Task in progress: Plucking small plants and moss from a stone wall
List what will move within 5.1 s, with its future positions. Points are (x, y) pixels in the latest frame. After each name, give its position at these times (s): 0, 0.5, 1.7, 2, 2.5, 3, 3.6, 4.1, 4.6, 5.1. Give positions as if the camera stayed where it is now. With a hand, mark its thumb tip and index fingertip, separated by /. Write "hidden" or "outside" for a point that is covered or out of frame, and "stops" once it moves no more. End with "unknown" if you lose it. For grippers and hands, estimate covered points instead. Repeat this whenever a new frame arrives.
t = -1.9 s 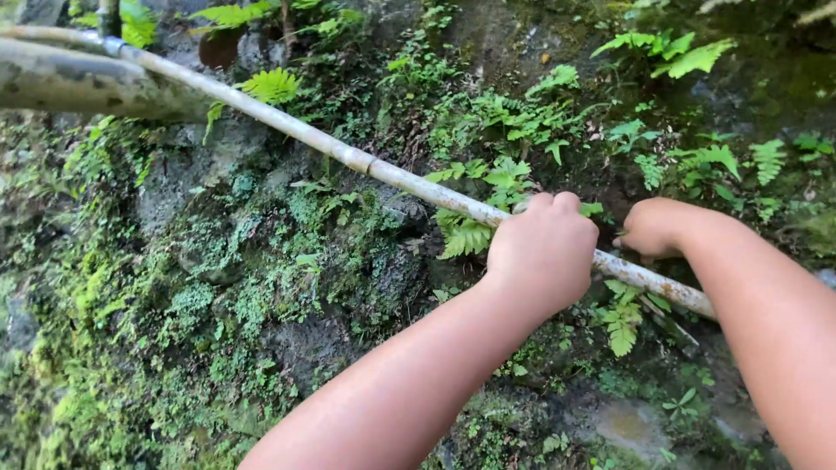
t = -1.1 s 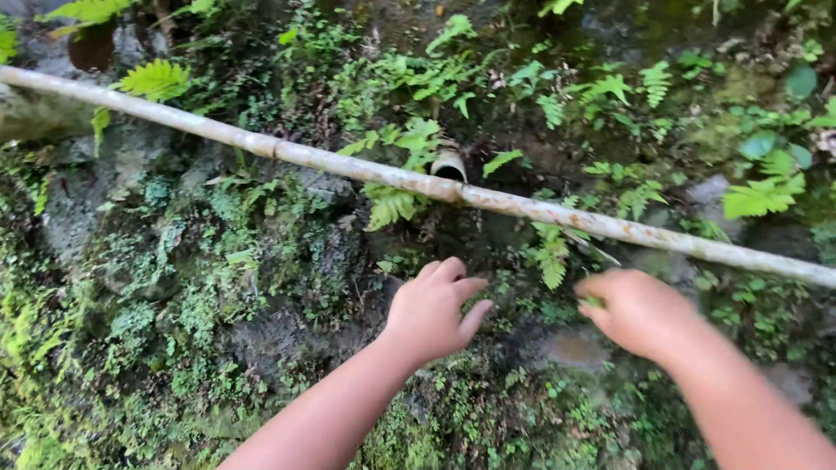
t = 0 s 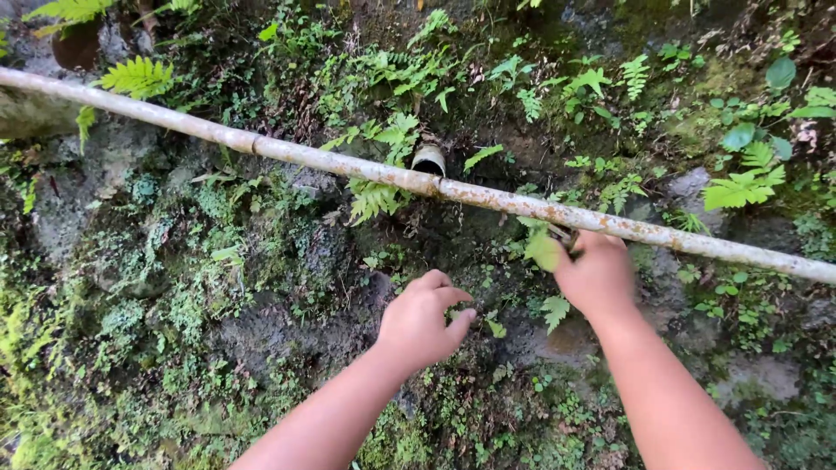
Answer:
small light-green fern: (543, 248) (441, 414) (441, 414) (441, 414) (442, 401) outside hidden hidden hidden hidden
left hand: (468, 317)/(468, 304) (469, 319)/(470, 307) (471, 354)/(472, 343) (451, 386)/(450, 380) (433, 422)/(433, 400) outside (481, 434)/(481, 412) (462, 426)/(466, 408) (469, 446)/(470, 413) (528, 373)/(525, 348)
right hand: (553, 253)/(571, 260) (523, 247)/(529, 240) (556, 312)/(561, 304) (581, 381)/(583, 403) (505, 419)/(508, 391) outside (526, 372)/(525, 358) (512, 391)/(506, 387) (563, 435)/(561, 405) (604, 288)/(617, 277)

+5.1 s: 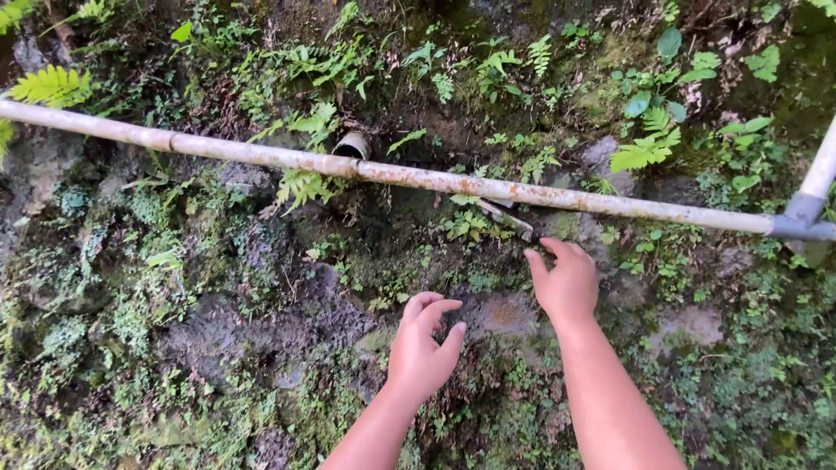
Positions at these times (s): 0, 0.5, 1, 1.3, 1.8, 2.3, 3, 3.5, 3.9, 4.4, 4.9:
broad bright-green fern: (645, 150) (645, 150) (645, 150) (645, 150) (645, 150) (645, 150) (645, 150) (645, 150) (645, 150) (621, 173) (646, 159)
left hand: (461, 325)/(460, 306) (459, 331)/(462, 317) (457, 340)/(457, 324) (455, 350)/(455, 336) (480, 356)/(479, 346) (479, 362)/(478, 356) (487, 366)/(487, 357) (502, 371)/(502, 361) (561, 286)/(568, 263) (609, 183)/(617, 163) (569, 202)/(597, 182)
right hand: (528, 250)/(542, 240) (542, 294)/(540, 288) (530, 281)/(530, 278) (541, 303)/(538, 301) (525, 319)/(519, 314) (546, 332)/(563, 334) (577, 305)/(591, 295) (578, 313)/(575, 308) (716, 206)/(711, 204) (659, 169)/(647, 180) (656, 184)/(666, 180)

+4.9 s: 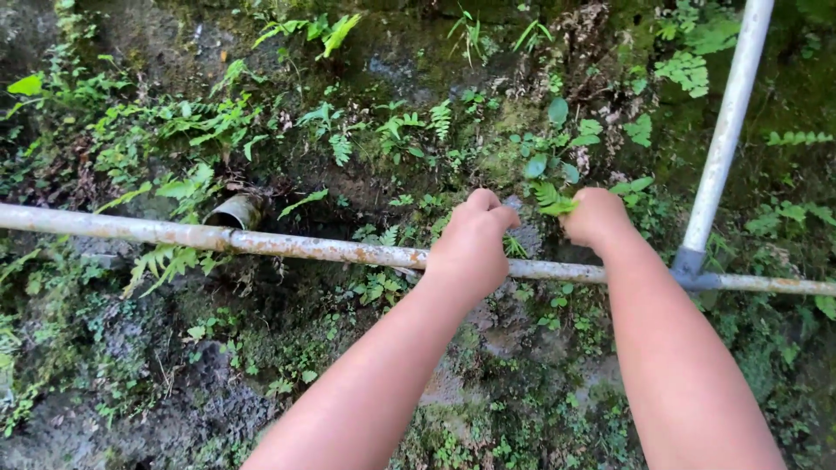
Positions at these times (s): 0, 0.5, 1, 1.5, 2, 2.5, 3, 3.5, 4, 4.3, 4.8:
broad bright-green fern: (554, 202) (591, 192) (541, 344) hidden hidden hidden hidden hidden hidden hidden hidden
pale drooping fern: (165, 264) (165, 264) (165, 264) (165, 264) (165, 264) (165, 264) (171, 265) (140, 267) (132, 275) (121, 276) (110, 307)
left hand: (486, 250)/(510, 229) (496, 245)/(521, 216) (374, 369)/(405, 341) (152, 399)/(202, 359) (95, 340)/(123, 286) (73, 358)/(107, 287) (195, 274)/(215, 265) (170, 276)/(195, 249) (178, 279)/(190, 261) (193, 285)/(207, 266) (198, 300)/(221, 272)
right hand: (563, 227)/(572, 223) (594, 210)/(597, 209) (569, 329)/(535, 310) (387, 329)/(383, 309) (212, 359)/(233, 345) (196, 215)/(221, 189) (219, 186)/(227, 200) (150, 278)/(171, 276) (241, 260)/(270, 259) (248, 254)/(261, 247) (272, 252)/(274, 245)

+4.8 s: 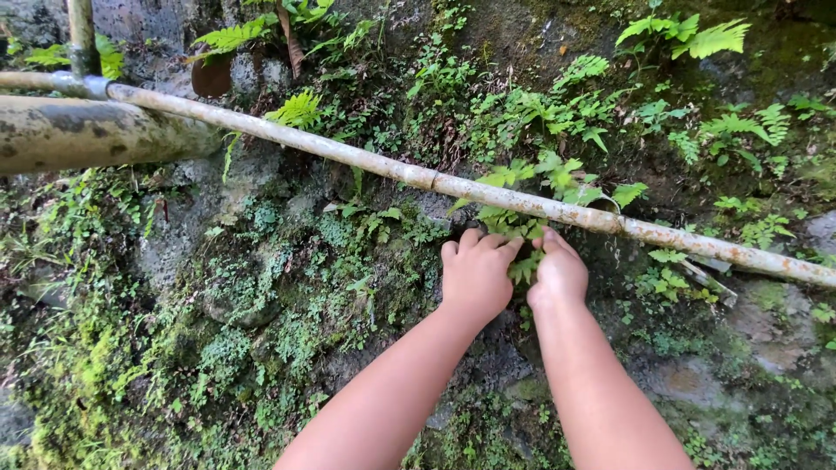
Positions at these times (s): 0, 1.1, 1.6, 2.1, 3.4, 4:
pale drooping fern: (526, 264) (504, 237) (516, 262) outside stops
left hand: (500, 264)/(518, 244) (444, 277)/(463, 266) (447, 278)/(467, 274) (446, 302)/(466, 294) (440, 319)/(457, 315) (432, 316)/(445, 313)
right hand: (551, 234)/(545, 226) (509, 243)/(510, 235) (525, 271)/(523, 271) (518, 356)/(524, 319) (507, 245)/(536, 238) (508, 244)/(512, 239)

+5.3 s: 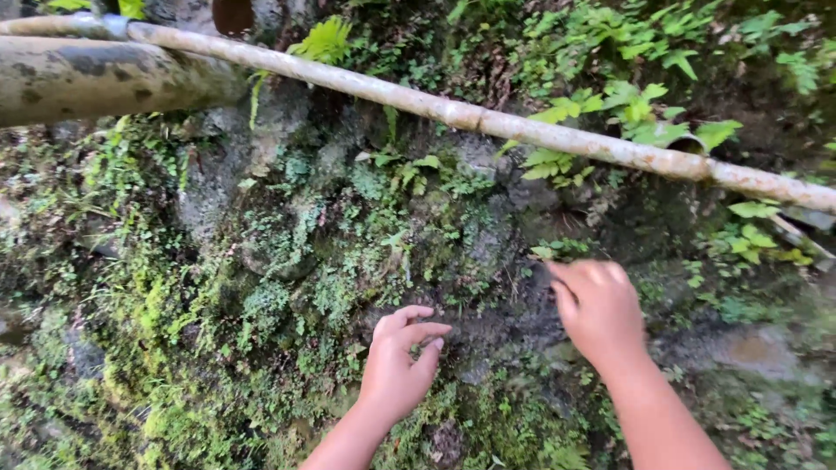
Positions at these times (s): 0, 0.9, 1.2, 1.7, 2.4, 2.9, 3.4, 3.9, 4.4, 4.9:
pale drooping fern: (570, 456) (570, 456) (570, 456) (570, 456) (570, 456) (570, 456) (570, 456) (570, 456) (562, 422) outside
left hand: (437, 343)/(449, 332) (425, 455)/(431, 421) outside/(453, 462) outside outside outside outside outside outside outside
right hand: (558, 284)/(551, 265) outside/(563, 428) outside outside outside outside outside outside (567, 426)/(574, 408) outside/(622, 469)

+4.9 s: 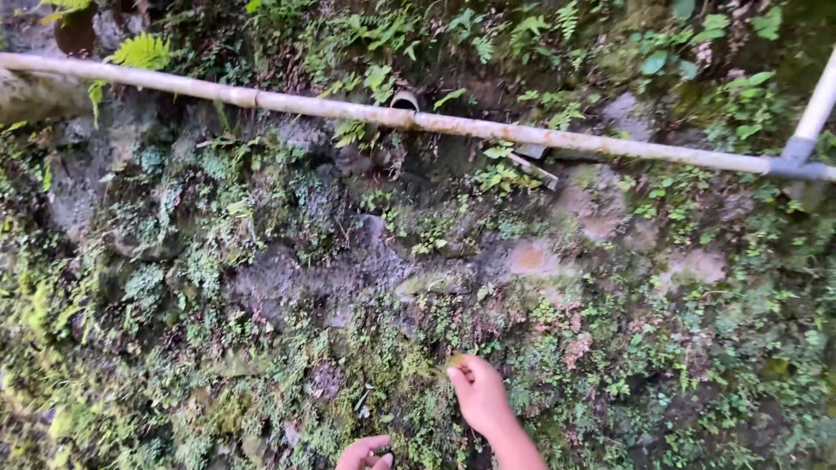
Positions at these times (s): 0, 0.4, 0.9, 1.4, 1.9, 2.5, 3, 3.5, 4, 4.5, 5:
pale drooping fern: (452, 364) (463, 419) hidden hidden hidden hidden hidden hidden hidden hidden hidden
small leafy plant clump: (499, 176) (499, 176) (499, 176) (499, 176) (499, 176) (499, 176) (499, 176) (513, 175) (514, 315) hidden hidden
tiny pale-leaved sprig: (428, 245) (428, 245) (428, 245) (436, 244) (454, 242) hidden hidden hidden hidden hidden hidden
left hand: (390, 457)/(390, 436) (392, 424)/(393, 400) (424, 346)/(427, 328) (435, 264)/(431, 237) (419, 263)/(430, 222) stops
right hand: (451, 372)/(448, 365) (463, 420)/(461, 425) (460, 273)/(456, 253) (447, 247)/(440, 238) (461, 249)/(455, 252) (473, 197)/(474, 203) (502, 199)/(500, 190) (517, 196)/(519, 200) (521, 295)/(516, 285) (513, 236)/(513, 232) (474, 322)/(491, 339)

